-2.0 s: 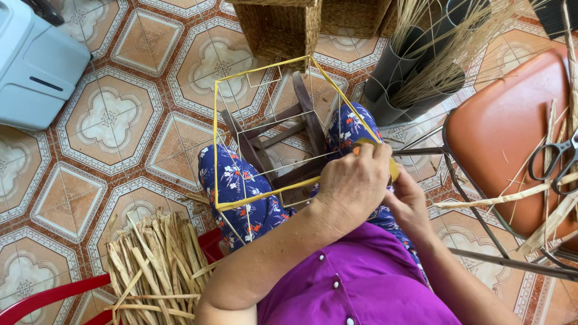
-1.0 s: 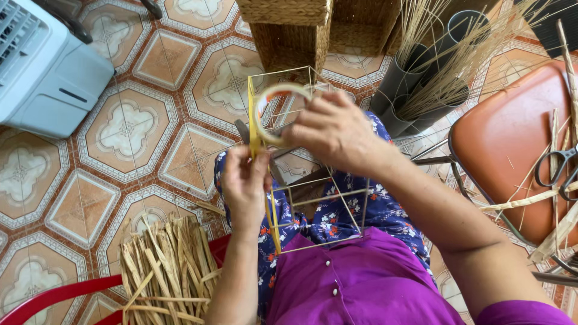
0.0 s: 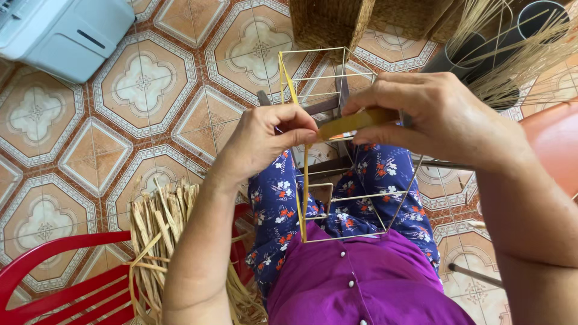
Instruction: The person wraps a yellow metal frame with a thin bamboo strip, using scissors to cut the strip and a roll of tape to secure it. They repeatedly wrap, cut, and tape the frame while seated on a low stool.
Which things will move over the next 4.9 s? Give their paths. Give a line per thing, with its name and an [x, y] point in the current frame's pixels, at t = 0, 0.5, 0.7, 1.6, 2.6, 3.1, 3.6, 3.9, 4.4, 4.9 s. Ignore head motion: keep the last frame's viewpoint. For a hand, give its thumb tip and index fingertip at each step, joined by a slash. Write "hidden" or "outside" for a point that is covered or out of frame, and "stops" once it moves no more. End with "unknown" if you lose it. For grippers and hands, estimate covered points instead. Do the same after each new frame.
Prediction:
yellow wire basket frame: [339, 149] [343, 135] [343, 134] [342, 143] [328, 151] [340, 137] [331, 131] [325, 135] [329, 131] [330, 129]
roll of yellow tape: [359, 122] [489, 123] [479, 125] [428, 138] [387, 144] [312, 127] [289, 183] [292, 174] [282, 177] [460, 144]
left hand: [315, 136]/[316, 132] [311, 144]/[311, 138] [311, 145]/[308, 142] [350, 152]/[343, 140] [385, 123]/[381, 118] [256, 146]/[274, 157] [253, 186]/[260, 191] [266, 186]/[257, 185] [276, 183]/[264, 182] [266, 182]/[267, 181]
right hand: [362, 146]/[350, 110] [456, 138]/[455, 109] [449, 140]/[452, 114] [402, 139]/[408, 128] [376, 169]/[378, 158] [335, 147]/[323, 131] [304, 197]/[295, 179] [302, 184]/[298, 163] [270, 182]/[259, 157] [462, 174]/[437, 145]

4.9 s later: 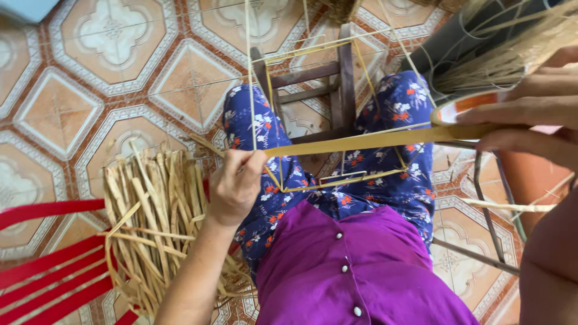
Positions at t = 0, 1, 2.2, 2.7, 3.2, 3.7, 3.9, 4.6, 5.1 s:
yellow wire basket frame: [334, 95] [338, 101] [338, 88] [345, 98] [373, 112] [371, 118] [367, 112] [340, 89] [336, 82]
roll of yellow tape: [479, 117] [447, 115] [449, 125] [433, 138] [333, 139] [272, 138] [271, 142] [262, 114] [300, 113]
left hand: [260, 152]/[262, 151] [290, 155]/[284, 145] [399, 137]/[391, 130] [412, 178]/[405, 172] [285, 155]/[279, 150] [241, 147]/[242, 135] [240, 144]/[238, 134] [228, 121]/[228, 116] [229, 124]/[229, 114]
right hand: [476, 151]/[453, 118] [434, 121]/[419, 114] [430, 137]/[441, 111] [428, 123]/[442, 90] [354, 137]/[379, 114] [285, 141]/[285, 126] [278, 166]/[280, 138] [289, 121]/[283, 105] [307, 143]/[287, 108]

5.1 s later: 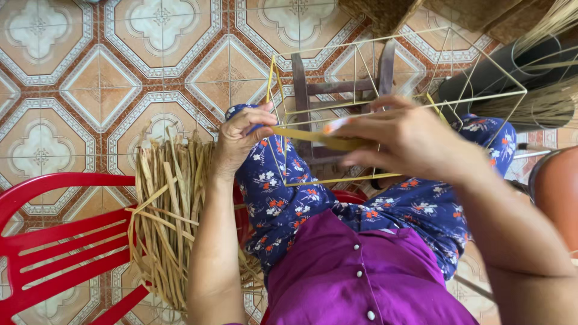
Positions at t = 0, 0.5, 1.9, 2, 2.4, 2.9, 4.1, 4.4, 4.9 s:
yellow wire basket frame: [388, 108] [381, 108] [374, 111] [374, 110] [374, 113] [365, 111] [430, 195] [422, 190] [417, 184]
roll of yellow tape: [352, 137] outside [486, 110] [484, 107] [477, 108] [496, 100] [382, 211] [388, 231] outside
left hand: [272, 132]/[273, 122] [266, 121]/[267, 121] [364, 115]/[358, 114] [363, 116]/[351, 118] [413, 108]/[414, 99] [490, 93]/[482, 82] [344, 226]/[347, 211] [334, 230]/[333, 208] [335, 235]/[335, 227]
right hand: [354, 169]/[340, 130] [554, 88]/[562, 83] [487, 94]/[493, 94] [488, 94]/[494, 93] [480, 95]/[488, 92] [501, 102]/[524, 58] [408, 217]/[406, 191] [400, 243]/[407, 223] [556, 313]/[551, 251]

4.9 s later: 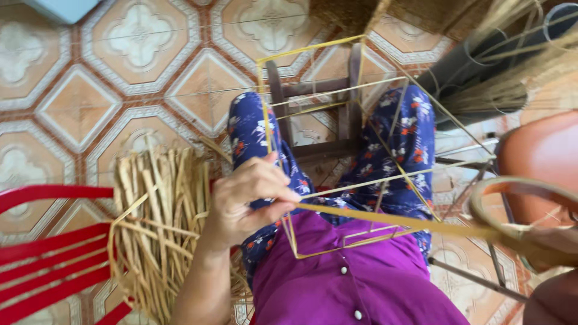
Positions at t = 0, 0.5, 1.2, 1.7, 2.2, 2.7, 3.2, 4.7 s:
yellow wire basket frame: [361, 149] [358, 144] [364, 147] [356, 150] [355, 152] [324, 180] [386, 144] [357, 135]
roll of yellow tape: [528, 219] [509, 149] [475, 155] [441, 154] [450, 160] [462, 167] [349, 165] [573, 128]
left hand: [294, 205]/[292, 197] [279, 205]/[277, 199] [331, 202]/[318, 189] [418, 183]/[424, 156] [482, 155]/[473, 138] [453, 204]/[434, 193] [295, 162]/[295, 166] [226, 191]/[226, 187]
right hand: [498, 255]/[484, 197] [505, 173]/[512, 139] [457, 174]/[457, 154] [436, 164]/[442, 150] [461, 162]/[455, 164] [441, 166]/[447, 154] [362, 156]/[383, 148] [556, 131]/[563, 117]

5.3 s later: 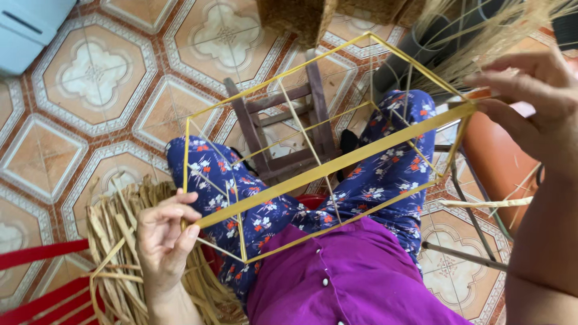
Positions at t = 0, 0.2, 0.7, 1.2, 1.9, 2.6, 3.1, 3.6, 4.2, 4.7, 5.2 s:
yellow wire basket frame: [321, 152] [323, 150] [312, 160] [309, 170] [311, 160] [311, 163] [306, 159] [322, 163] [341, 163] stops
roll of yellow tape: [483, 97] [456, 111] [439, 114] [416, 145] [418, 143] [424, 136] [422, 124] [467, 140] [480, 123] [506, 125] [499, 109]
black-handled scissors: [560, 170] [560, 170] [560, 170] [560, 170] [560, 170] [560, 170] [560, 170] [560, 170] [560, 170] outside outside
left hand: [193, 227]/[179, 213] [203, 221]/[216, 211] [316, 183]/[309, 177] [281, 197]/[279, 188] [352, 188]/[349, 182] [412, 160]/[399, 152] [442, 145]/[433, 131] [459, 143]/[433, 133] [464, 142]/[462, 135] [476, 136]/[482, 129] [473, 122]/[480, 115]
right hand: [476, 105]/[470, 83] [479, 126]/[459, 110] [441, 121]/[445, 115] [433, 132]/[438, 131] [437, 147]/[440, 143] [443, 138]/[446, 131] [481, 126]/[473, 100] [505, 118]/[500, 108] [561, 148]/[566, 141] [572, 186]/outside outside

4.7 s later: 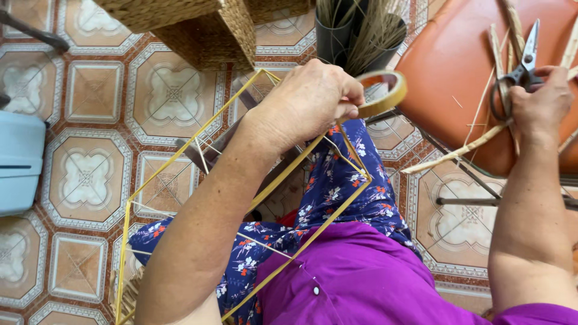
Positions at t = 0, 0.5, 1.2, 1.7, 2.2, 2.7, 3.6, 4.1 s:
yellow wire basket frame: [242, 200] [238, 201] [228, 198] [222, 203] [210, 205] [95, 154] [167, 174] [203, 193]
roll of yellow tape: [377, 93] [362, 82] [386, 91] hidden hidden hidden [50, 130] [149, 211]
black-handled scissors: [522, 72] [522, 114] [392, 158] [391, 85] [319, 82] [209, 117] [280, 57] [226, 96]
left hand: [356, 115]/[360, 104] [347, 104]/[352, 93] [350, 108]/[360, 99] outside unknown
right hand: [519, 91]/[537, 77] [518, 140]/[506, 116] [384, 178]/[373, 140] [360, 122]/[372, 89] [307, 108]/[307, 84] [213, 113]/[179, 102] [260, 70]/[255, 52] [221, 114]/[203, 98]

